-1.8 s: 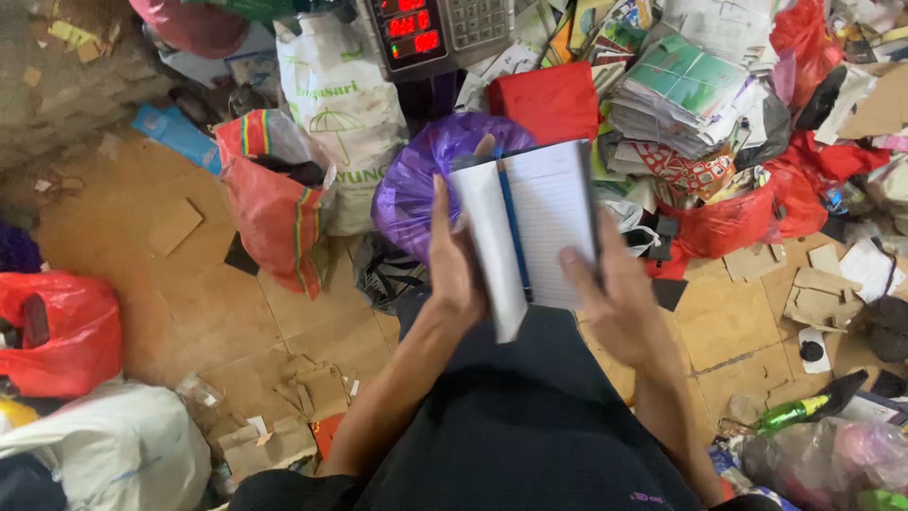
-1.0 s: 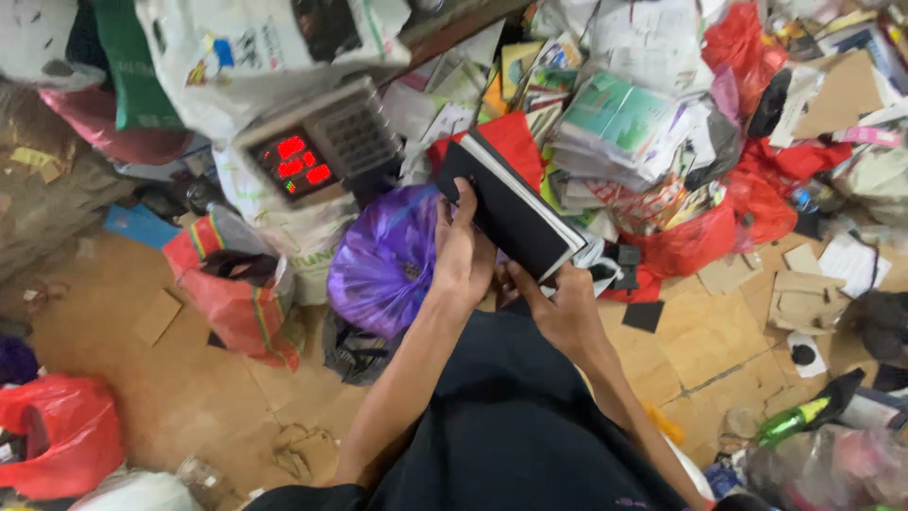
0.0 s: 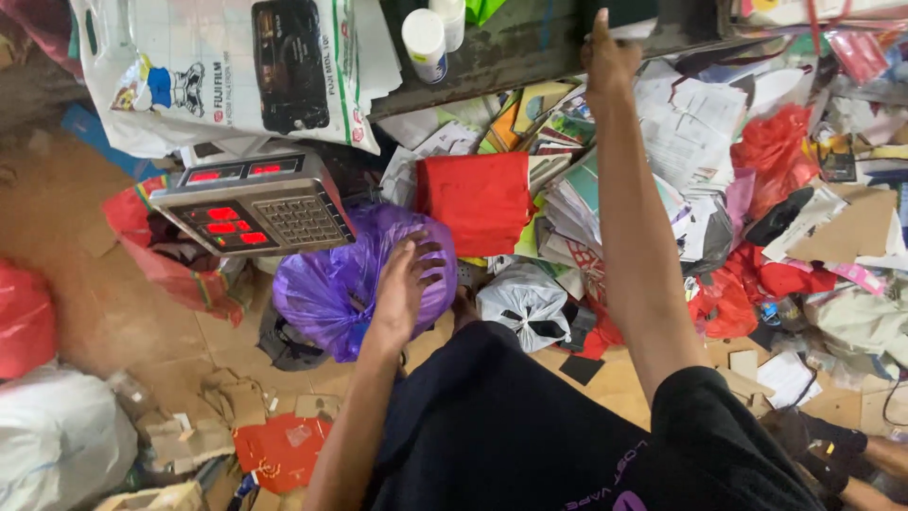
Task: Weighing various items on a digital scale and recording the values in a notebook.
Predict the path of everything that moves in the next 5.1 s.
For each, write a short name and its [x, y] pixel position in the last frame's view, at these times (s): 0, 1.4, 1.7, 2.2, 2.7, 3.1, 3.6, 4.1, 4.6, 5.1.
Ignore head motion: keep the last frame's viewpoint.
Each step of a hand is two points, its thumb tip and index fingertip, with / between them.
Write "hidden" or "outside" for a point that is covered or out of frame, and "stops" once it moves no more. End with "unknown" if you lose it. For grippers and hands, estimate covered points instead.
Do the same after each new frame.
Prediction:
purple plastic bag: [355, 281] [340, 298] [349, 356] [442, 505] outside [610, 476] [579, 393] [587, 443] stops
black plastic box: [579, 324] [579, 324] [579, 324] [579, 324] [579, 324] [579, 324] [579, 324] [579, 324] [570, 350] [517, 443]
left hand: [411, 244]/[425, 235] [202, 420]/[233, 414] [225, 432]/[249, 430] [368, 451]/[369, 464] [455, 480]/[457, 484] [459, 463]/[461, 465] [465, 436]/[462, 440] [453, 422]/[454, 425] [427, 395]/[431, 394] [492, 475]/[499, 424]
right hand: [605, 12]/[601, 23] [347, 348]/[358, 342] [335, 396]/[349, 387] outside outside [587, 485]/[584, 485] [532, 421]/[534, 421] [537, 395]/[544, 393] [576, 377]/[579, 379] [511, 464]/[518, 443]

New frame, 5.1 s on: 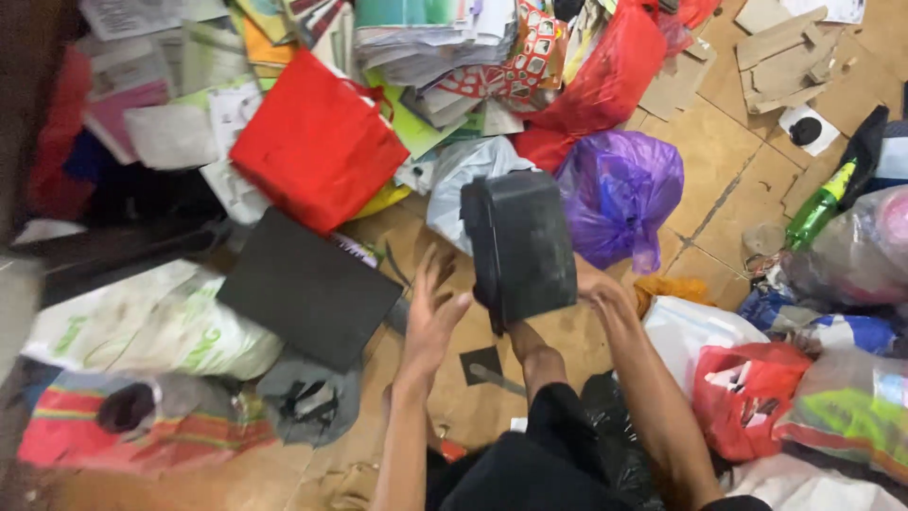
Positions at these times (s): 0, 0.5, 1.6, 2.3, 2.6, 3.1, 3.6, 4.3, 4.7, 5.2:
black plastic box: [519, 248] [409, 331] [441, 90] outside [399, 31] [380, 5] hidden [219, 127] [244, 113] [425, 76]
left hand: [467, 295]/[437, 247] [437, 462]/[312, 361] [341, 216]/[300, 145] [308, 154]/[279, 92] [318, 141]/[272, 67] [274, 125]/[234, 36] [235, 365]/outside [295, 276]/[90, 111] [320, 185]/[302, 156] [348, 186]/[374, 176]
right hand: [540, 272]/[530, 249] [463, 310]/[448, 282] [559, 96]/[519, 73] [489, 101]/outside [601, 80]/[612, 58] [601, 102]/[625, 37] outside [527, 92]/[517, 73] [435, 193]/[443, 78] [492, 107]/[504, 113]

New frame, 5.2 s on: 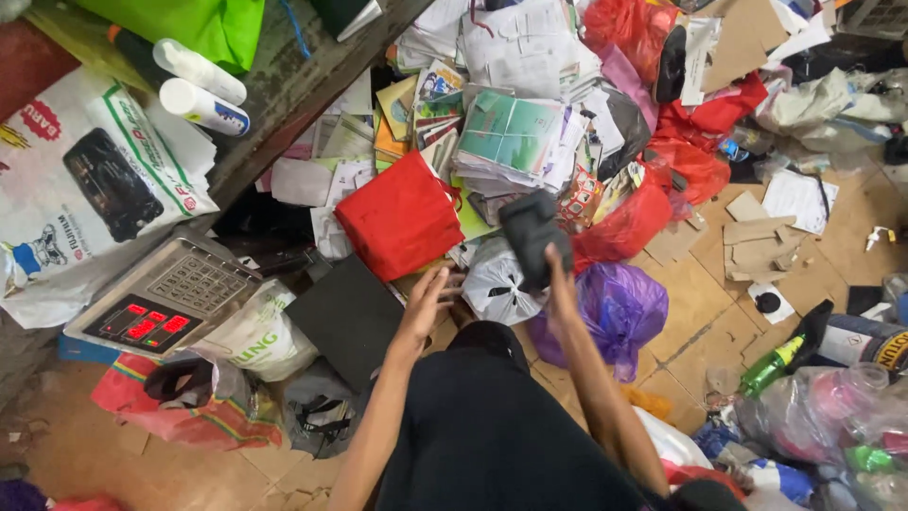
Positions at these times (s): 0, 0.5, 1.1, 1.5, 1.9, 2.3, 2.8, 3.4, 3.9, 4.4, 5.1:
black plastic box: [535, 238] [563, 22] hidden hidden hidden hidden hidden hidden hidden hidden hidden
red tote bag of papers: [400, 214] [400, 214] [400, 214] [400, 214] [400, 214] [412, 208] [414, 230] [381, 266] [288, 397] [281, 424] [304, 301]
left hand: [443, 272]/[456, 267] [419, 274]/[432, 270] [397, 273]/[413, 272] [382, 265]/[413, 278] [402, 259]/[405, 257] [411, 247]/[419, 247] [407, 290]/[417, 292] [382, 343]/[395, 349] [375, 388]/[389, 382] [285, 419]/[305, 396] [295, 315]/[276, 327]
right hand: [552, 251]/[554, 251] [504, 225]/[500, 226] [516, 176]/[508, 158] [475, 268]/[470, 260] [457, 218]/[471, 210] [465, 209]/[468, 214] [480, 244]/[478, 253] [440, 262]/[441, 271] [397, 372]/[411, 391] [354, 391]/[370, 406] [365, 262]/[370, 258]

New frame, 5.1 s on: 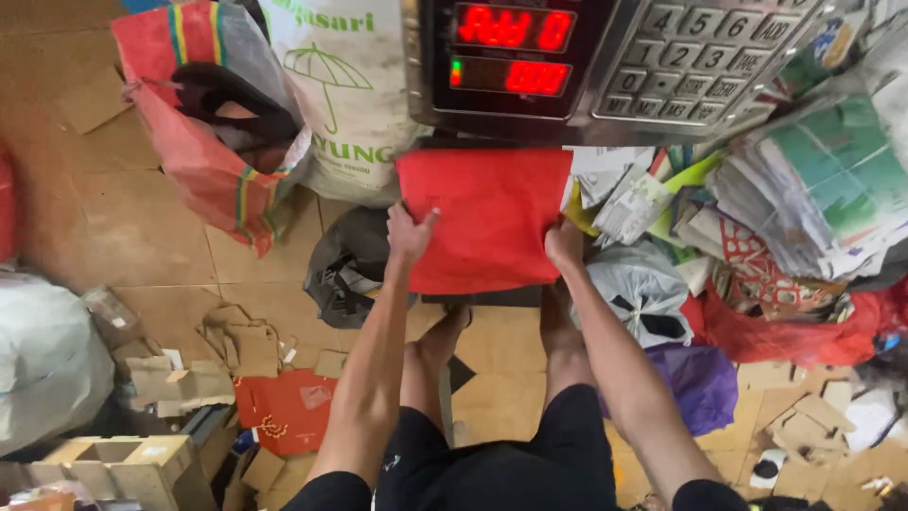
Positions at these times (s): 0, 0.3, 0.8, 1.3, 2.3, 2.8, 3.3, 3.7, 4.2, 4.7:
left hand: [438, 211]/[399, 199] [438, 257]/[393, 223] [437, 372]/[434, 357] [424, 418]/[437, 410] outside outside unknown
right hand: [555, 218]/[558, 216] [558, 238]/[571, 231] [522, 351]/[523, 341] [513, 450]/[499, 430] outside outside outside unknown

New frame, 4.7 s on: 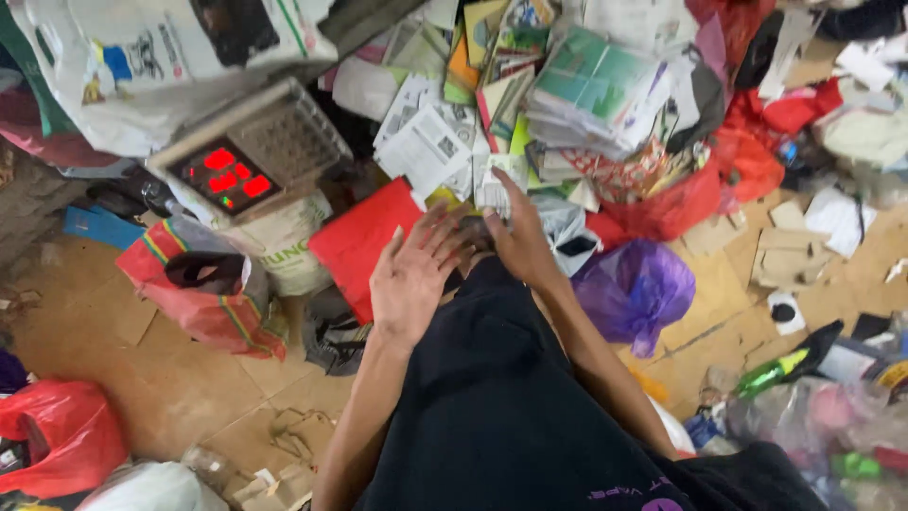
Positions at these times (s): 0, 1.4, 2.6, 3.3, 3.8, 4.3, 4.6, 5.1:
black notebook: hidden outside outside outside [480, 16] [453, 137] [417, 210] [410, 325]
blue pencil: hidden hidden hidden hidden hidden hidden [395, 206] [364, 336]
left hand: [401, 230]/[445, 205] [401, 95]/[426, 82] [387, 123]/[410, 109] [426, 78]/[449, 77] outside [402, 126]/[420, 113] [370, 222]/[390, 191] [341, 334]/[376, 305]
right hand: [490, 211]/[497, 170] outside outside outside [496, 47]/[500, 32] [473, 120]/[466, 81] [399, 237]/[381, 177] [375, 365]/[362, 338]

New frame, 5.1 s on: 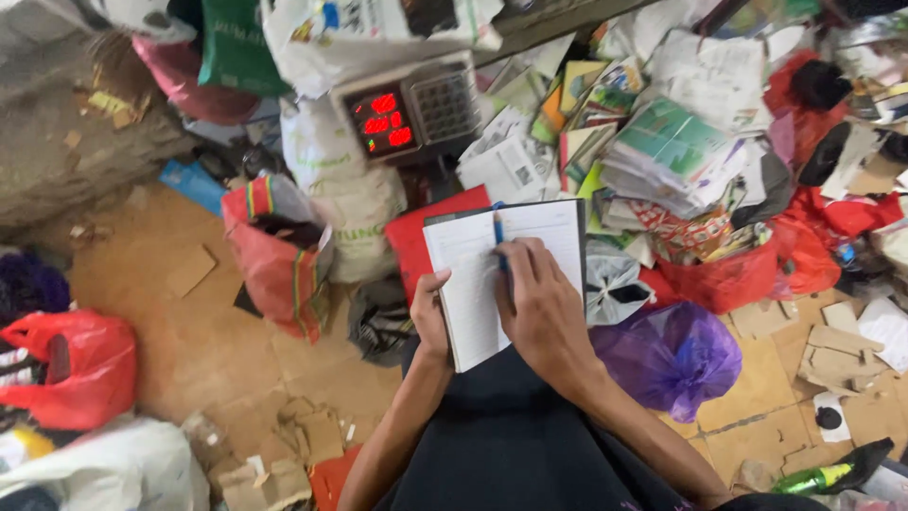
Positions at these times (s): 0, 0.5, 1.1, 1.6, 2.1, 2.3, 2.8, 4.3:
black notebook: [504, 281] [520, 304] [622, 324] [626, 325] [531, 321] [519, 327] [494, 347] [475, 372]
blue pencil: [501, 248] [486, 279] [694, 378] [689, 403] [563, 451] [524, 457] [506, 459] [509, 469]
left hand: [440, 272]/[473, 257] [458, 313]/[488, 279] [521, 321]/[560, 265] [532, 333]/[561, 248] [420, 315]/[475, 277] [402, 314]/[452, 282] [368, 326]/[437, 283] [345, 354]/[434, 310]
right hand: [501, 281]/[501, 248] [490, 300]/[502, 281] [676, 342]/[614, 342] [612, 382]/[564, 360] [458, 378]/[481, 394] [427, 379]/[445, 397] [410, 387]/[433, 408] [409, 402]/[440, 423]

